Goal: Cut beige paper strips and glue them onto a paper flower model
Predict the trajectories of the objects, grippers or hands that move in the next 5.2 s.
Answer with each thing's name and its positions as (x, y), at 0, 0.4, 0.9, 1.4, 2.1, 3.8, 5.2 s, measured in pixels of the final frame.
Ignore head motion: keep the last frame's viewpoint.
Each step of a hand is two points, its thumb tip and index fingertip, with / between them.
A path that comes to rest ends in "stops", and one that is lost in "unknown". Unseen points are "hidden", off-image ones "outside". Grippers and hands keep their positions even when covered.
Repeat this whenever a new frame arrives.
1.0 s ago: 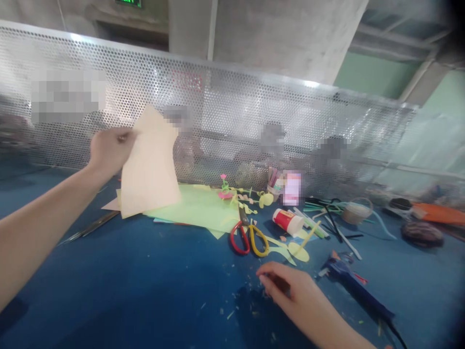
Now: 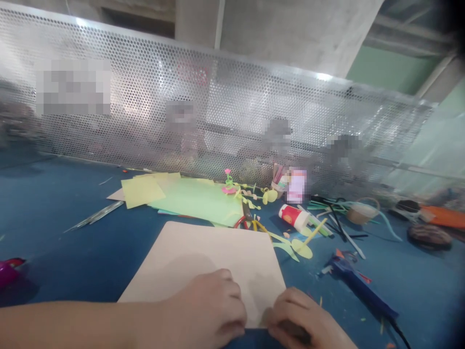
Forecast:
beige paper sheet: (207, 271) (213, 266) (215, 264) (216, 263) (214, 262) (217, 266) (208, 272)
left hand: (243, 328)/(239, 331) (235, 309)/(241, 313) (236, 308)/(242, 320) (233, 315)/(237, 322) (242, 327)/(257, 326) (228, 323)/(227, 333) (174, 311)/(187, 313)
right hand: (273, 325)/(268, 329) (271, 313)/(273, 319) (272, 310)/(275, 316) (272, 308)/(279, 316) (273, 308)/(279, 316) (291, 313)/(286, 314) (223, 344)/(207, 319)

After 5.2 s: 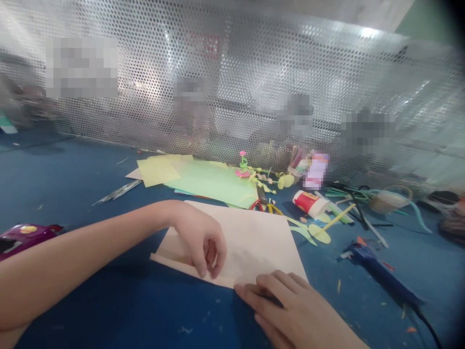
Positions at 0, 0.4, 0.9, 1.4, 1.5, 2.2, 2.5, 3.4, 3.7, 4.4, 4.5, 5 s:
beige paper sheet: (236, 247) (234, 246) (241, 249) (252, 260) (255, 259) (286, 256) stops
left hand: (206, 281)/(218, 283) (203, 279)/(216, 283) (214, 291)/(221, 291) (215, 303)/(223, 294) (219, 302)/(227, 293) (232, 286)/(234, 284) (222, 280)/(227, 274) (221, 269)/(248, 279) (220, 274)/(265, 299) (233, 291)/(252, 292) (229, 286)/(246, 289) (213, 276)/(223, 277)
right hand: (257, 315)/(238, 291) (240, 316)/(221, 290) (246, 329)/(227, 298) (254, 319)/(230, 295) (258, 313)/(234, 296) (289, 297)/(282, 295) (285, 290)/(285, 295) (290, 293)/(269, 288) (289, 300)/(263, 286) (292, 304)/(266, 295) (295, 306)/(268, 296) (333, 325)/(298, 303)

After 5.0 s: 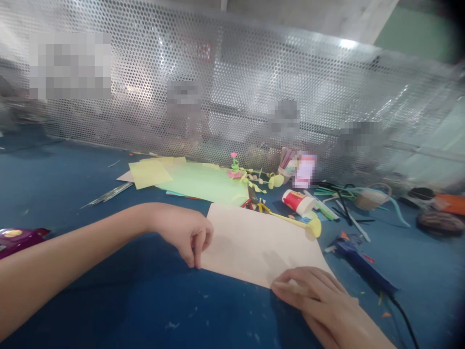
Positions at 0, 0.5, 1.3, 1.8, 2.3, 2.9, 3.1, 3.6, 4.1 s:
beige paper sheet: (262, 246) (265, 249) (268, 251) (262, 229) (297, 203) (244, 231) (244, 227) (244, 219) (258, 229)
left hand: (193, 267)/(203, 268) (193, 261)/(202, 265) (199, 269)/(201, 268) (210, 169)/(222, 187) (235, 139)/(255, 152) (228, 192)/(232, 198) (227, 191)/(231, 193) (223, 184)/(225, 185) (239, 195)/(244, 201)
right hand: (302, 307)/(271, 289) (358, 328)/(326, 301) (315, 300)/(302, 272) (333, 268)/(327, 266) (347, 171)/(323, 177) (279, 216)/(286, 225) (285, 212)/(284, 222) (284, 216)/(284, 233) (311, 199)/(294, 206)

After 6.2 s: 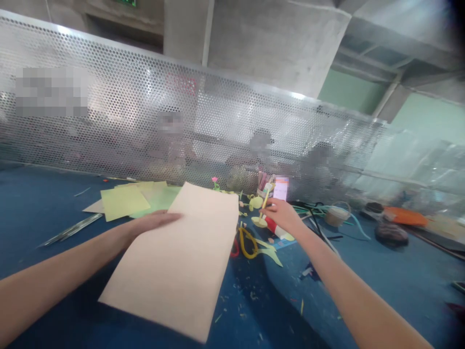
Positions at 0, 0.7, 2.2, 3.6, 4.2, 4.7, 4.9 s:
beige paper sheet: (185, 257) (150, 260) stops
yellow paper stem with round base: (264, 207) (257, 210) (257, 207) (256, 208) (252, 208) (237, 207) (235, 206)
left hand: (187, 213)/(190, 220) (168, 216)/(171, 223) (165, 217)/(170, 224) (165, 219)/(171, 226) stops
right hand: (263, 210)/(261, 207) (259, 213)/(261, 209) (262, 201)/(261, 200) (252, 215)/(254, 213) (256, 217)/(259, 217) (240, 215)/(242, 211) (240, 215)/(242, 211)

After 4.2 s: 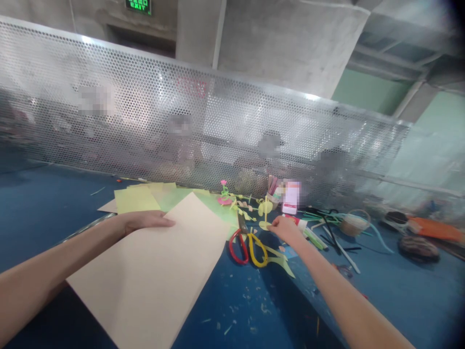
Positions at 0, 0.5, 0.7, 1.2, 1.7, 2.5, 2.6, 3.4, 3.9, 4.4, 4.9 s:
yellow paper stem with round base: (265, 215) (249, 213) (248, 212) (249, 212) (249, 212) (249, 212) (249, 212) (249, 214) (260, 211) (265, 214) (257, 215)
yellow-green paper flower model: (254, 207) (254, 207) (254, 207) (252, 206) (255, 203) (254, 196) stops
right hand: (268, 224)/(270, 223) (251, 221)/(253, 217) (251, 221)/(253, 217) (252, 213)/(253, 211) (262, 197)/(262, 197) (261, 184)/(263, 181) (257, 183)/(259, 181) (253, 216)/(253, 212) (258, 214)/(260, 211) (260, 221)/(262, 219) (251, 234)/(262, 240)

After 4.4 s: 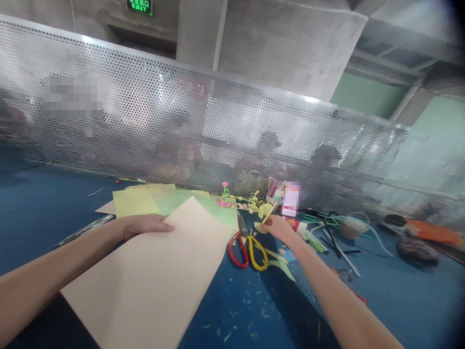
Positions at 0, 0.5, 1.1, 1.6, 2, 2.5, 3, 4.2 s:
beige paper sheet: (155, 270) (154, 270) (171, 218) (184, 198) (196, 219) (207, 218) (177, 178) (186, 188)
red and yellow scissors: (246, 242) (246, 242) (274, 258) (271, 249) (269, 242) (267, 241) (258, 247) (253, 252)
left hand: (177, 230)/(181, 235) (179, 228)/(182, 235) (166, 191)/(173, 196) (167, 183)/(177, 184) (181, 194)/(188, 195) (186, 202)/(192, 197) (163, 178)/(169, 172) (169, 185)/(173, 178)
right hand: (261, 224)/(262, 222) (252, 238)/(264, 244) (261, 249)/(278, 265) unknown

